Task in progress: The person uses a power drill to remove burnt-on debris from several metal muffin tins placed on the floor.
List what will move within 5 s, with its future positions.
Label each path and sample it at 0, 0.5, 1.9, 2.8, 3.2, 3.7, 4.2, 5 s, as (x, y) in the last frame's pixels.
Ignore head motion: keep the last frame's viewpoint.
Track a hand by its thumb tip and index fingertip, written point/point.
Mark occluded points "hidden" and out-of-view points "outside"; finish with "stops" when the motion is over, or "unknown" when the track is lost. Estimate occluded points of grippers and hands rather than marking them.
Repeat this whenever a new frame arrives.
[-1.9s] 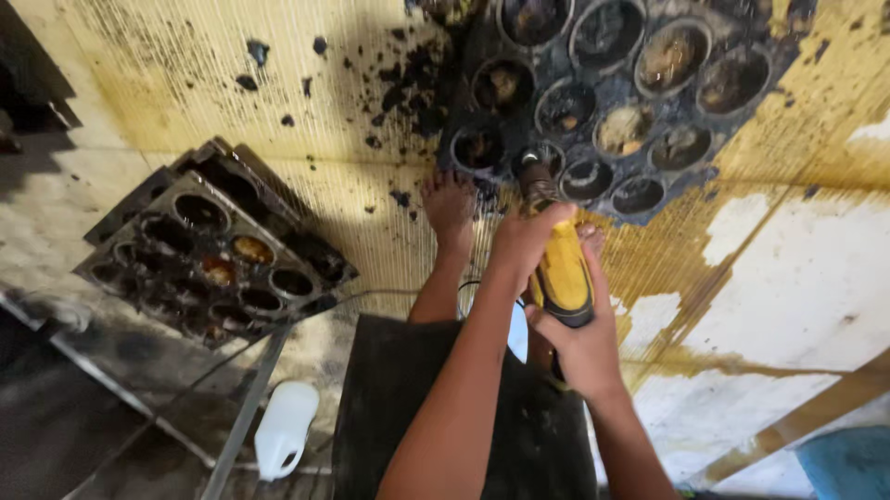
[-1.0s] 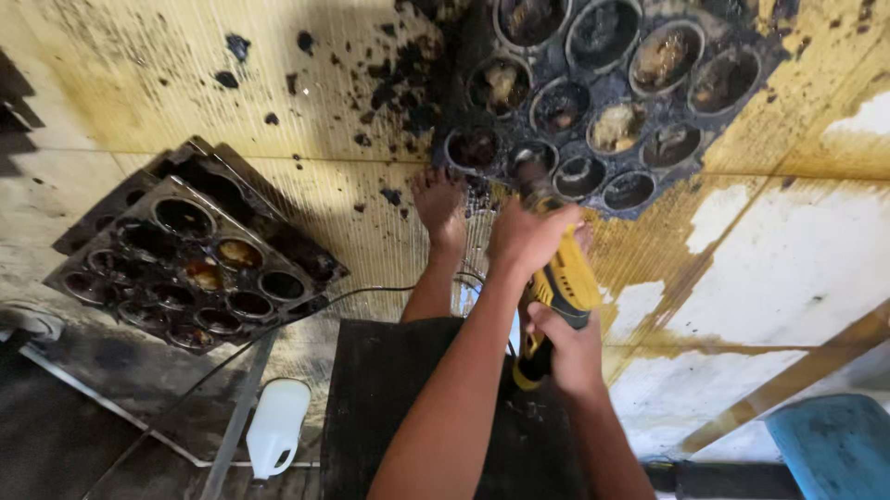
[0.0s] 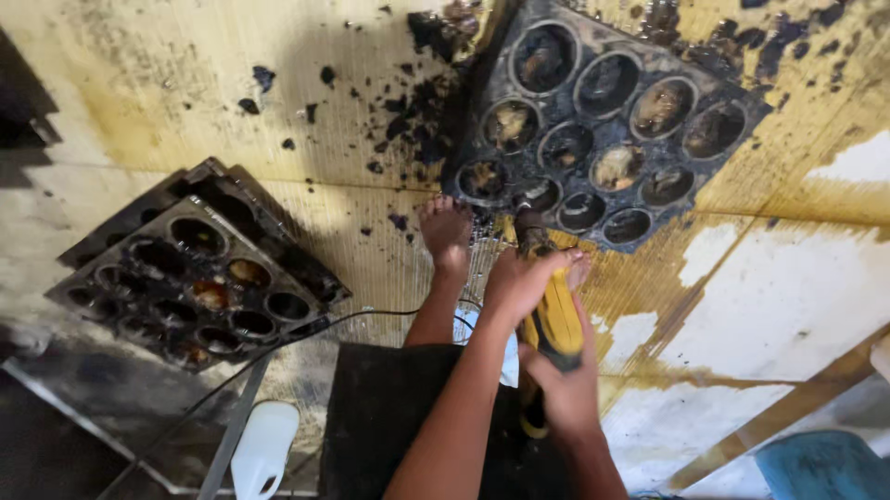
yellow and black power drill: (551, 306) (489, 277) (534, 229) (575, 273) (585, 256) (608, 248) (660, 303) (685, 271)
left hand: (568, 260)/(564, 262) (502, 223)/(492, 220) (539, 175)/(541, 194) (586, 202)/(574, 219) (603, 200)/(584, 222) (622, 200)/(587, 217) (673, 233)/(634, 228) (693, 219)/(644, 237)
right hand: (519, 358)/(562, 303) (465, 331)/(511, 269) (496, 305)/(554, 233) (544, 326)/(598, 253) (557, 310)/(608, 253) (595, 293)/(647, 240) (643, 355)/(692, 282) (663, 319)/(696, 273)

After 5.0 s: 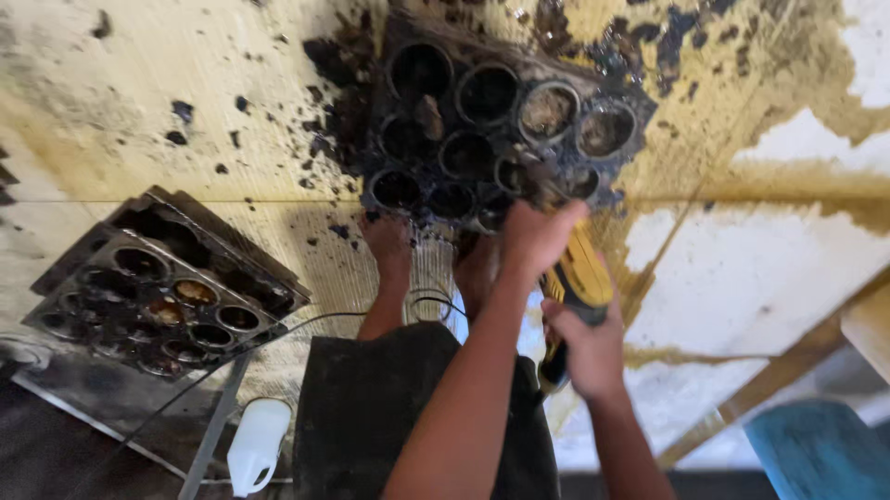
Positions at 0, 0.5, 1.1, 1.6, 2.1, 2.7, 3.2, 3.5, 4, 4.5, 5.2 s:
yellow and black power drill: (574, 261) (561, 272) (615, 282) (618, 290) (679, 226) (696, 227) (652, 275) (604, 223) (629, 198) (619, 206) (649, 188)
left hand: (575, 212)/(545, 229) (567, 218)/(546, 236) (629, 237)/(603, 253) (631, 238)/(600, 246) (692, 176)/(645, 195) (695, 173)/(641, 195) (659, 192)/(616, 200) (607, 158)/(582, 181) (620, 143)/(597, 172) (627, 139)/(598, 171) (631, 126)/(601, 167)
right hand: (548, 310)/(586, 262) (525, 316)/(557, 260) (588, 329)/(629, 283) (596, 336)/(636, 287) (650, 286)/(669, 246) (675, 268)/(676, 252) (638, 324)/(677, 248) (588, 264)/(634, 203) (592, 254)/(594, 243) (604, 248)/(618, 229) (618, 228)/(613, 218)

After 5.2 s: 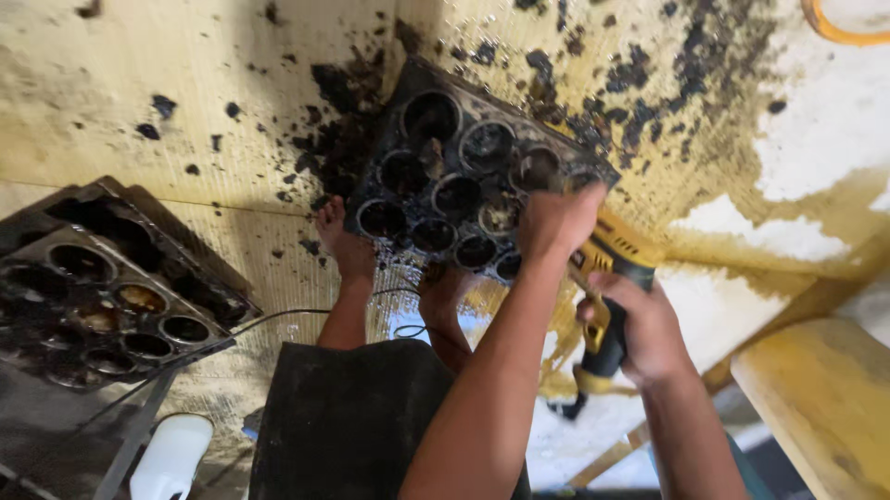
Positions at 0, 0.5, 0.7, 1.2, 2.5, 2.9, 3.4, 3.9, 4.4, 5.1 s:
yellow and black power drill: (612, 250) (578, 278) (580, 295) (510, 253) (467, 220) (485, 223) (498, 197) (483, 208) (496, 202) (492, 215)
left hand: (601, 195)/(570, 223) (588, 214)/(569, 237) (595, 236)/(559, 250) (524, 189)/(504, 219) (471, 161)/(468, 185) (485, 151)/(471, 185) (486, 147)/(478, 182) (486, 135)/(477, 174) (487, 136)/(486, 174) (485, 150)/(476, 185)
right hand: (588, 284)/(582, 272) (546, 311)/(541, 300) (556, 324)/(552, 309) (487, 296)/(530, 240) (432, 263)/(486, 202) (454, 255)/(491, 211) (446, 255)/(467, 222) (449, 259)/(473, 203) (469, 256)/(509, 187) (447, 269)/(458, 253)

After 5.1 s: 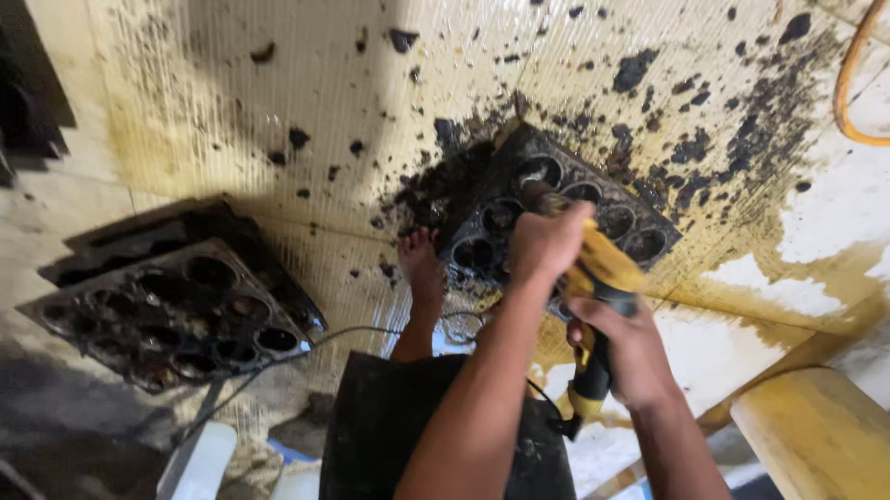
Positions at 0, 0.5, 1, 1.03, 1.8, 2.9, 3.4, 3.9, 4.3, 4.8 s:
yellow and black power drill: (598, 264) (592, 269) (587, 274) (599, 285) (635, 448) (576, 381) (575, 390) stops
greasy muffin tin with orange residue: (175, 318) (175, 318) (165, 315) (163, 311) (533, 238) (565, 251) stops
left hand: (594, 209)/(567, 234) (247, 274)/(247, 277) (196, 372)/(199, 361) (193, 375)/(198, 365) (483, 282)/(481, 273) (589, 354)/(570, 344) (598, 363)/(581, 353) (599, 359)/(581, 352) (591, 355)/(572, 350) (598, 355)/(583, 349)

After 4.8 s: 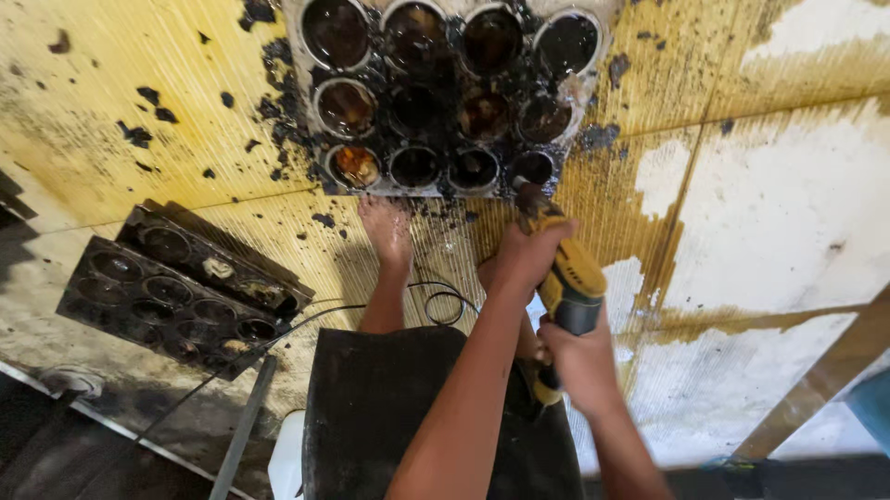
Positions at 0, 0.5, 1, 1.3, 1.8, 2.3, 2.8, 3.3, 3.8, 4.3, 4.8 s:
yellow and black power drill: (567, 271) (509, 292) (518, 272) (515, 268) (520, 273) (523, 270) (507, 289) (437, 274) (466, 270) (450, 259) (461, 285)
left hand: (578, 221)/(569, 223) (506, 242)/(499, 240) (510, 225)/(507, 222) (511, 224)/(517, 222) (527, 212)/(519, 220) (526, 215)/(518, 223) (512, 228)/(505, 247) (447, 216)/(441, 232) (466, 211)/(465, 228) (459, 204)/(460, 221) (460, 223)/(462, 243)
right hand: (549, 325)/(566, 294) (488, 360)/(533, 281) (486, 327)/(521, 261) (485, 324)/(505, 294) (503, 331)/(508, 306) (490, 328)/(497, 311) (481, 352)/(500, 315) (409, 336)/(442, 266) (443, 328)/(454, 306) (426, 320)/(451, 274) (431, 351)/(463, 315)

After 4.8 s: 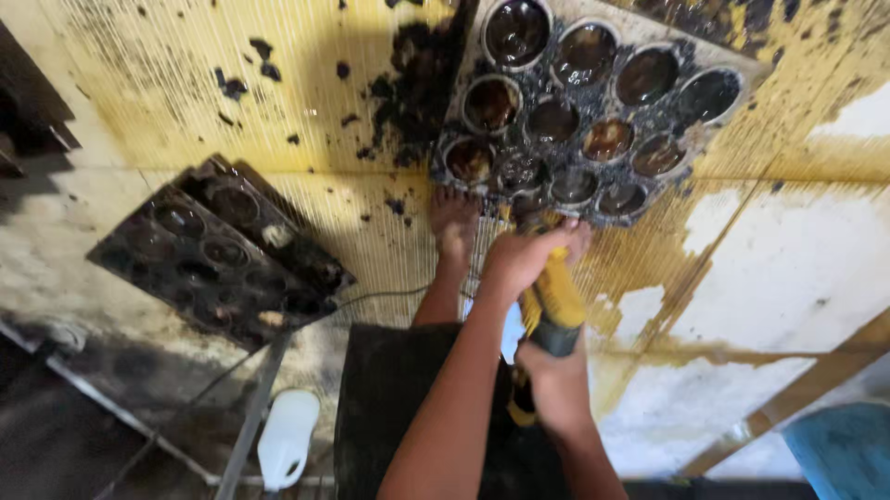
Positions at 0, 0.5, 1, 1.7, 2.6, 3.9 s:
yellow and black power drill: (553, 294) (473, 255) (504, 250) (499, 246) (491, 257) (531, 200)
left hand: (568, 238)/(552, 254) (492, 196)/(496, 211) (505, 198)/(499, 208) (500, 188)/(490, 186) (502, 199)/(502, 206) (532, 137)/(530, 161)
right hand: (521, 354)/(546, 322) (456, 316)/(506, 247) (483, 315)/(523, 246) (475, 305)/(505, 236) (477, 313)/(516, 246) (498, 263)/(531, 208)

